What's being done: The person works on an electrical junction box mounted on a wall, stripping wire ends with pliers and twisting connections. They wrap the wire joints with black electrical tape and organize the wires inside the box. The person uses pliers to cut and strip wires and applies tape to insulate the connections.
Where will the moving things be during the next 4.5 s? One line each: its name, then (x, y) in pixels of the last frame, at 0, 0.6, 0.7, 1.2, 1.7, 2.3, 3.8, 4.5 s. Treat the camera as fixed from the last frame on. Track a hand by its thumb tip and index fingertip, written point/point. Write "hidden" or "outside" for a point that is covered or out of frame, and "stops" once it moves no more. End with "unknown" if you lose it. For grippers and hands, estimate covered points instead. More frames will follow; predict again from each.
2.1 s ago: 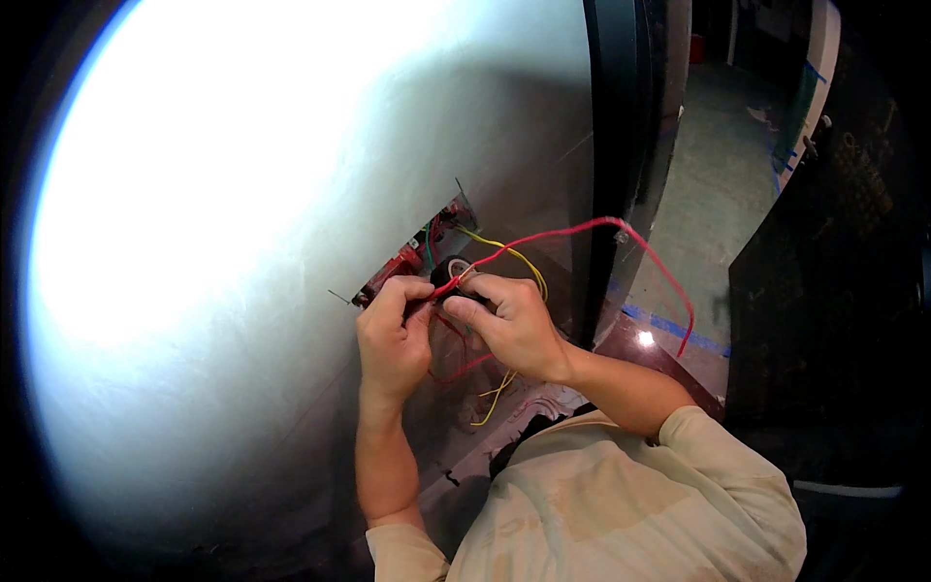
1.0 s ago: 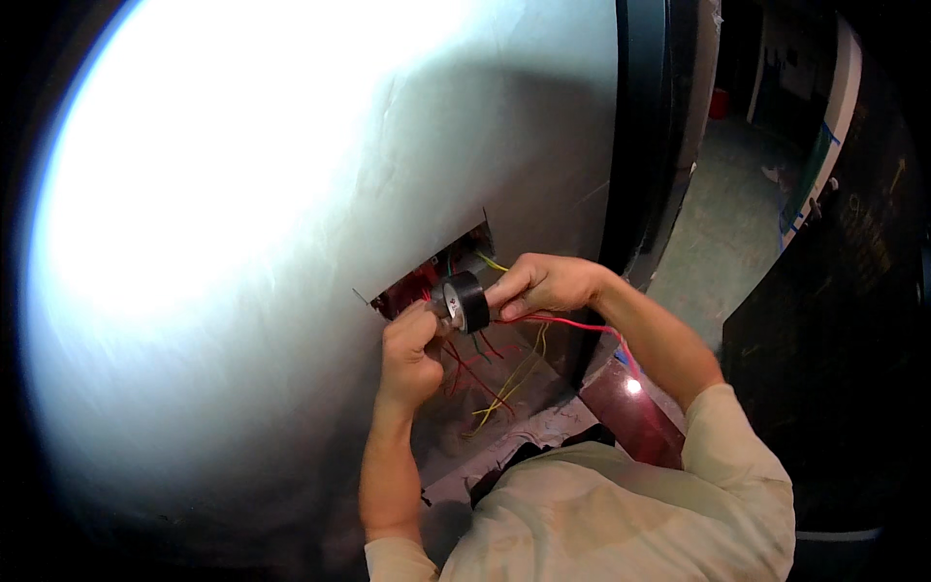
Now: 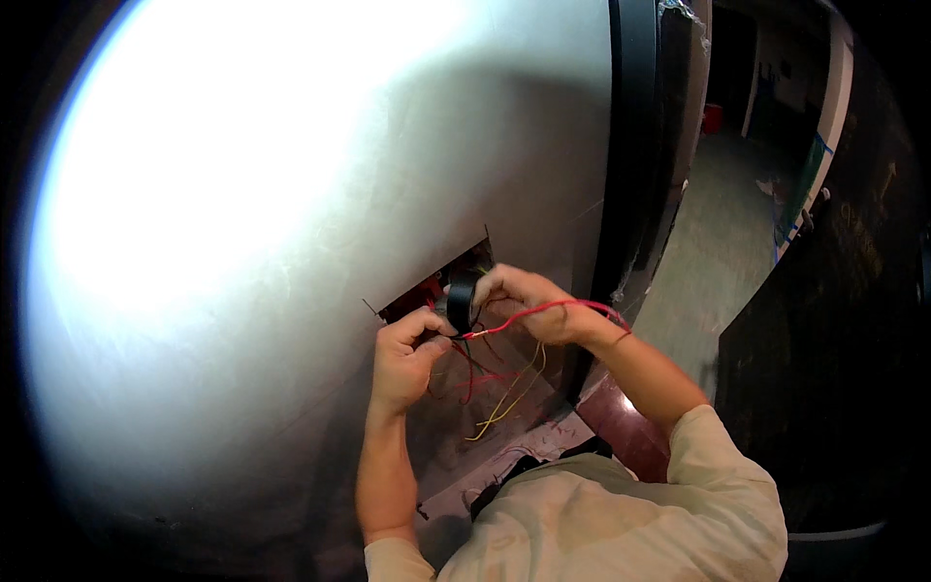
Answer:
black electrical tape roll: (460, 301) (467, 358) (470, 356) (478, 356) (471, 305) (483, 351) (485, 292) (469, 297)
long red spliced wire: (512, 320) (590, 347) (522, 321) (527, 318) (505, 342) (522, 290) (515, 301) (519, 318)
left hand: (445, 343)/(448, 334) (458, 341)/(465, 332) (455, 342)/(462, 330) (455, 338)/(464, 325) (439, 344)/(446, 335) (455, 319)/(458, 308) (456, 335)/(460, 328) (453, 336)/(456, 330)
right hand: (489, 318)/(481, 307) (520, 331)/(505, 325) (527, 299)/(516, 292) (493, 398)/(479, 353) (496, 327)/(483, 311) (559, 383)/(525, 369) (532, 326)/(511, 314) (515, 327)/(500, 321)

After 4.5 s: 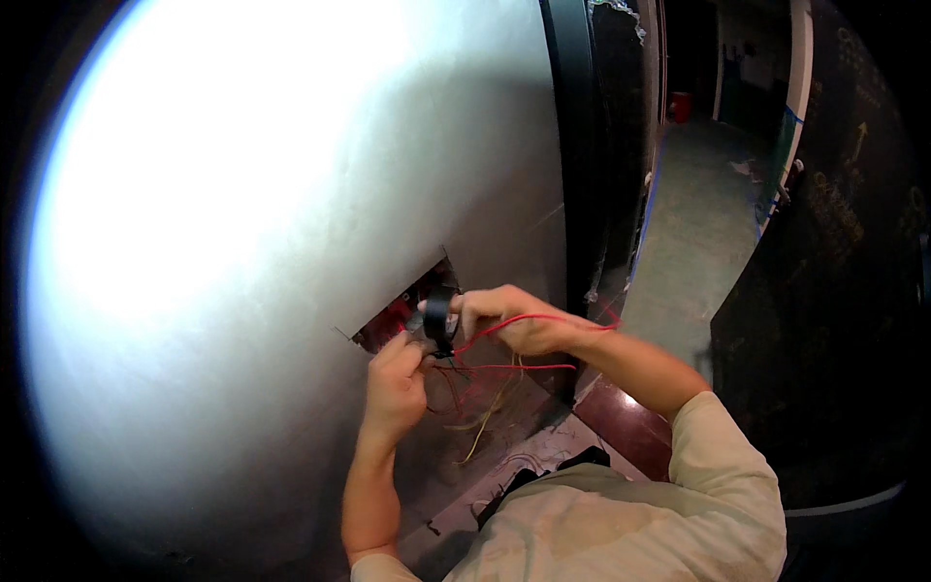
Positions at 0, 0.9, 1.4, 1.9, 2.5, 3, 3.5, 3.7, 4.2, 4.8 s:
black electrical tape roll: (439, 316) (467, 333) (459, 368) (441, 330) (456, 349) (459, 369) (457, 320) (456, 362) (482, 342) (450, 316)
long red spliced wire: (490, 330) (507, 350) (499, 323) (500, 348) (503, 324) (536, 337) (503, 344) (523, 354) (518, 369) (494, 359)
left hand: (428, 355)/(430, 348) (451, 360)/(442, 353) (438, 353)/(441, 339) (435, 357)/(437, 349) (437, 363)/(442, 349) (448, 358)/(450, 343) (439, 365)/(442, 351) (432, 361)/(439, 351) (463, 358)/(452, 345) (429, 348)/(435, 330)
right hand: (486, 339)/(471, 336) (535, 288)/(528, 285) (500, 387)/(497, 377) (488, 345)/(493, 337) (518, 374)/(527, 379) (510, 407)/(498, 366) (491, 334)/(483, 329) (505, 367)/(508, 367) (543, 298)/(534, 278) (463, 333)/(473, 311)

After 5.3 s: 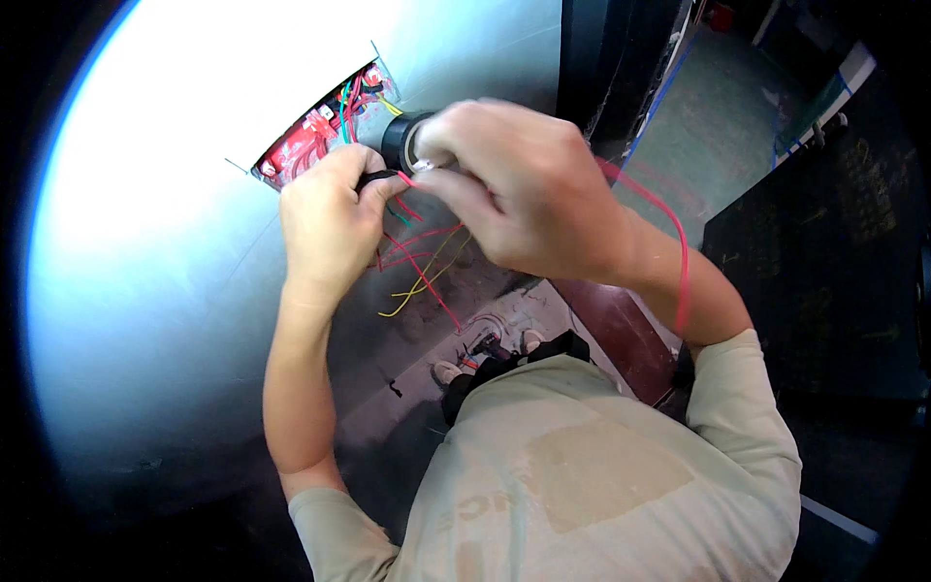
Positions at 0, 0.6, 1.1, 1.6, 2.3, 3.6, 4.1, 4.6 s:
black electrical tape roll: (406, 143) (423, 196) (400, 121) (418, 183) (426, 136) (342, 181) (394, 142) (344, 214)
long red spliced wire: (409, 182) (439, 155) (512, 67) (443, 137) (533, 106) (570, 118) (548, 116) (550, 116)
left hand: (392, 181)/(370, 175) (388, 174)/(391, 153) (405, 176)/(384, 175) (396, 196)/(385, 175) (407, 147)/(403, 100) (359, 222)/(287, 146) (384, 181)/(360, 107) (352, 254)/(292, 179)
right hand: (435, 186)/(443, 156) (473, 199)/(457, 191) (390, 135)/(412, 82) (468, 181)/(454, 161) (458, 181)/(450, 169) (438, 154)/(425, 146) (428, 194)/(417, 172) (423, 162)/(414, 150)

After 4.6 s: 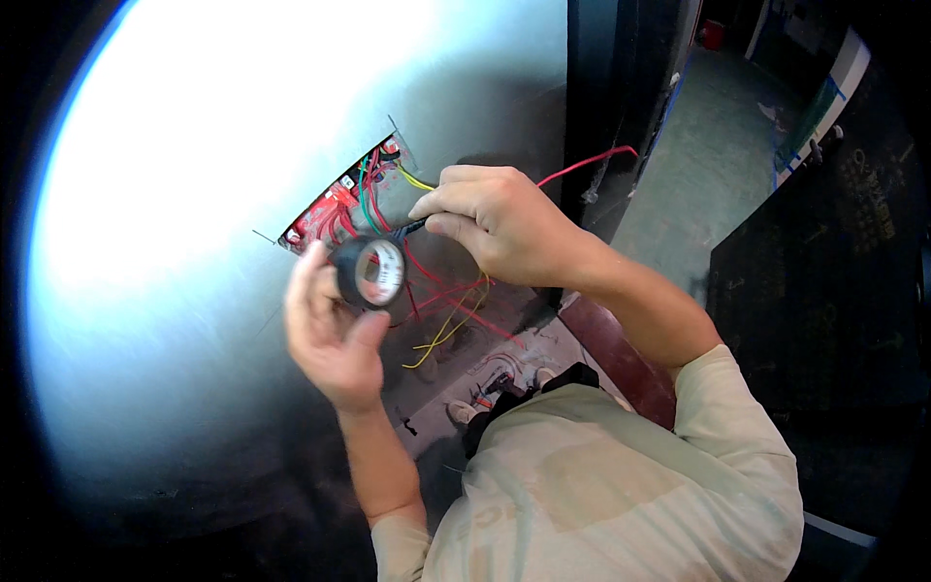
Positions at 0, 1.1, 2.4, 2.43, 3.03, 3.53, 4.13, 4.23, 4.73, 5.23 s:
black electrical tape roll: (370, 272) (405, 259) (386, 229) (387, 217) (355, 205) (385, 253) (411, 239) (405, 230) (382, 220) (387, 225)
long red spliced wire: (547, 180) (555, 183) (494, 142) (487, 146) (526, 171) (409, 205) (460, 159) (455, 144) (500, 180) (523, 214)
left hand: (378, 307)/(322, 240) (404, 302)/(372, 262) (392, 251)/(350, 228) (388, 244)/(344, 216) (358, 242)/(351, 220) (389, 237)/(367, 228) (371, 226)/(369, 212) (371, 226)/(370, 210) (368, 248)/(371, 236) (365, 260)/(364, 250)
right hand: (437, 226)/(429, 216) (435, 219)/(429, 215) (394, 245)/(425, 235) (395, 251)/(426, 241) (421, 249)/(427, 234) (408, 233)/(414, 198) (421, 274)/(414, 251) (414, 268)/(412, 242) (406, 239)/(378, 183) (379, 222)/(400, 170)

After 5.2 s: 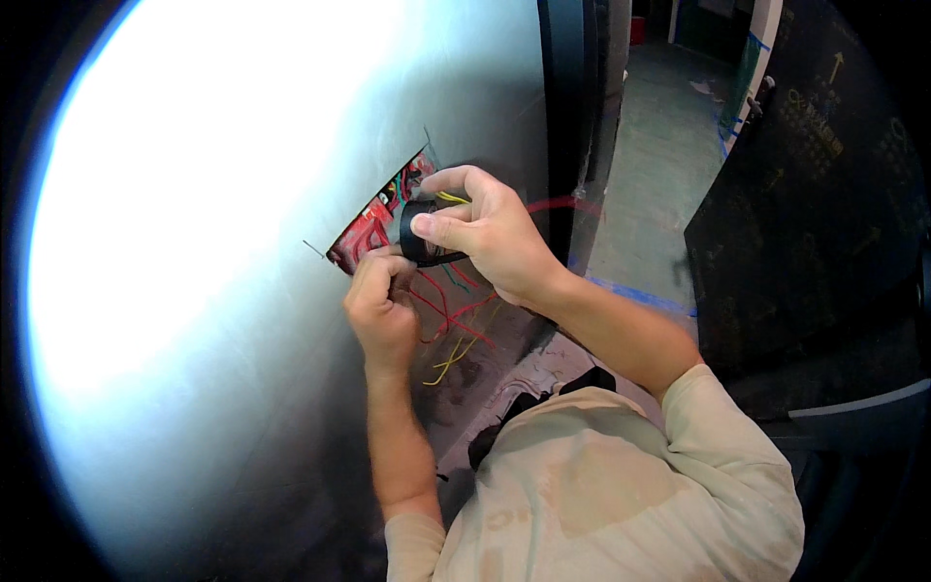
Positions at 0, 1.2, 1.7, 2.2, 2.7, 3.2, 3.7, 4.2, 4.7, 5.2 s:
black electrical tape roll: (425, 233) (411, 222) (431, 236) (414, 236) (444, 276) (418, 239) (466, 244) (418, 194) (470, 228) (456, 251)
long red spliced wire: (537, 207) (509, 185) (503, 152) (501, 178) (535, 192) (523, 197) (494, 195) (424, 241) (451, 217) (522, 180)
left hand: (399, 277)/(401, 264) (400, 264)/(394, 255) (413, 272)/(403, 258) (399, 258)/(399, 240) (401, 271)/(402, 250) (420, 266)/(405, 257) (421, 262)/(418, 233) (411, 257)/(411, 249) (429, 258)/(417, 243) (422, 255)/(422, 228)
right hand: (421, 227)/(426, 185) (433, 248)/(445, 217) (439, 225)/(449, 195) (449, 255)/(465, 215) (456, 252)/(451, 232) (453, 252)/(413, 222) (501, 260)/(490, 251) (421, 218)/(430, 181) (501, 214)/(496, 194) (491, 255)/(496, 236)

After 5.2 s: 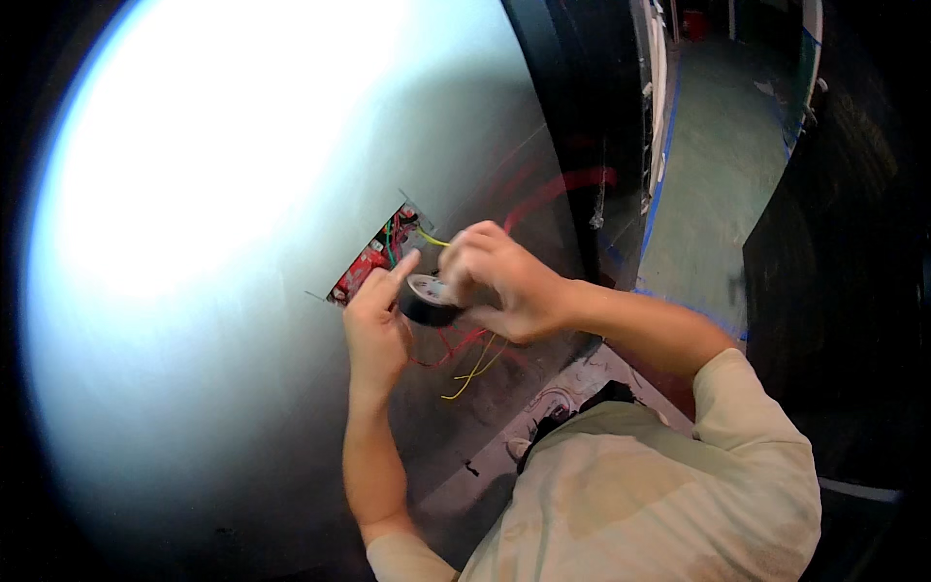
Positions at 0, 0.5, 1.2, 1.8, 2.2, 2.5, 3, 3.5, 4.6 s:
black electrical tape roll: (429, 300) (427, 249) (432, 254) (456, 281) (437, 282) (441, 286) (443, 295) (445, 275) (432, 254)
long red spliced wire: (512, 221) (428, 284) (540, 235) (454, 255) (451, 293) (502, 205) (458, 289) (537, 235) (539, 215)
left hand: (412, 295)/(412, 271) (424, 291)/(412, 286) (429, 294)/(416, 291) (438, 301)/(423, 286) (423, 302)/(424, 294) (420, 299)/(422, 287) (435, 305)/(421, 299) (442, 293)/(432, 291) (425, 304)/(428, 289)
right hand: (467, 302)/(463, 288) (414, 254)/(429, 223) (437, 258)/(440, 232) (485, 272)/(469, 261) (424, 264)/(436, 224) (473, 304)/(464, 249) (475, 291)/(469, 277) (436, 260)/(458, 242) (447, 281)/(455, 235)

